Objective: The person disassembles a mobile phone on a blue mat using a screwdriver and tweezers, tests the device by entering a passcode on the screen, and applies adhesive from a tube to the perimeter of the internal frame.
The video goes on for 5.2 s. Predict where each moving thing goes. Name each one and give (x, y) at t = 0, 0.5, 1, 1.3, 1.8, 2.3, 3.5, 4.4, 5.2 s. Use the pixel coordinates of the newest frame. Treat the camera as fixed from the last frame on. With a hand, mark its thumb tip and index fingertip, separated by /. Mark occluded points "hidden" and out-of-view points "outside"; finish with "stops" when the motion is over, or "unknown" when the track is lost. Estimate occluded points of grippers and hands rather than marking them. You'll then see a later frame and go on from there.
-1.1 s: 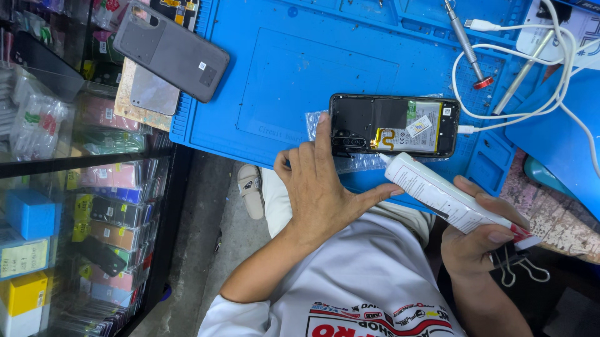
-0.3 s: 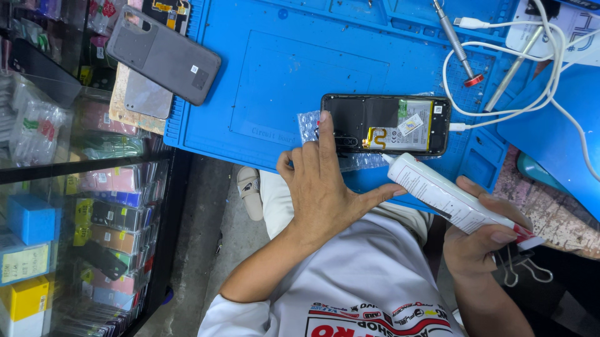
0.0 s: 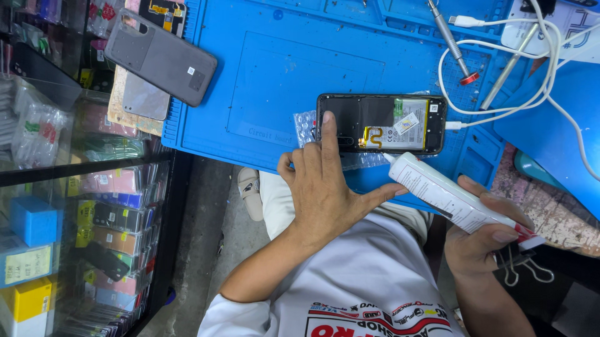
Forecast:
white adhesive tube with binder clip: (457, 203) (464, 204) (469, 206) (473, 207) (478, 209) (486, 208) (505, 207) (422, 121) (415, 111)
left hand: (403, 194)/(322, 119) (409, 192)/(332, 116) (415, 194)/(342, 115) (419, 196)/(350, 114) (423, 197)/(358, 112) (430, 197)/(368, 110) (452, 193)/(394, 103) (344, 158)/(246, 97) (339, 161)/(254, 98)
right hand: (496, 221)/(514, 200) (507, 229)/(501, 202) (511, 227)/(513, 203) (515, 229)/(521, 208) (523, 234)/(517, 210) (532, 237)/(520, 212) (554, 237)/(542, 210) (475, 125)/(449, 108) (454, 103)/(445, 89)

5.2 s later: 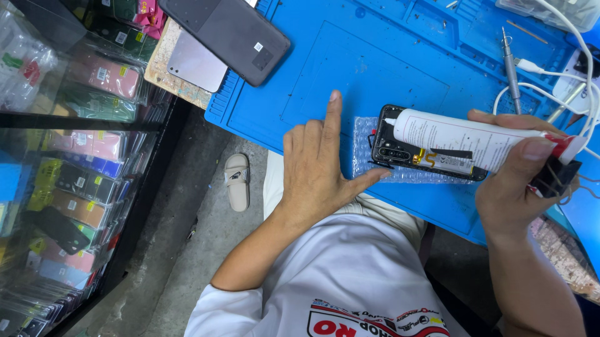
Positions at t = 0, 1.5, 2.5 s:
white adhesive tube with binder clip: (480, 143) (474, 153) (471, 165)
right hand: (533, 145)/(508, 130) (524, 150)/(498, 140) (521, 167)/(487, 153)

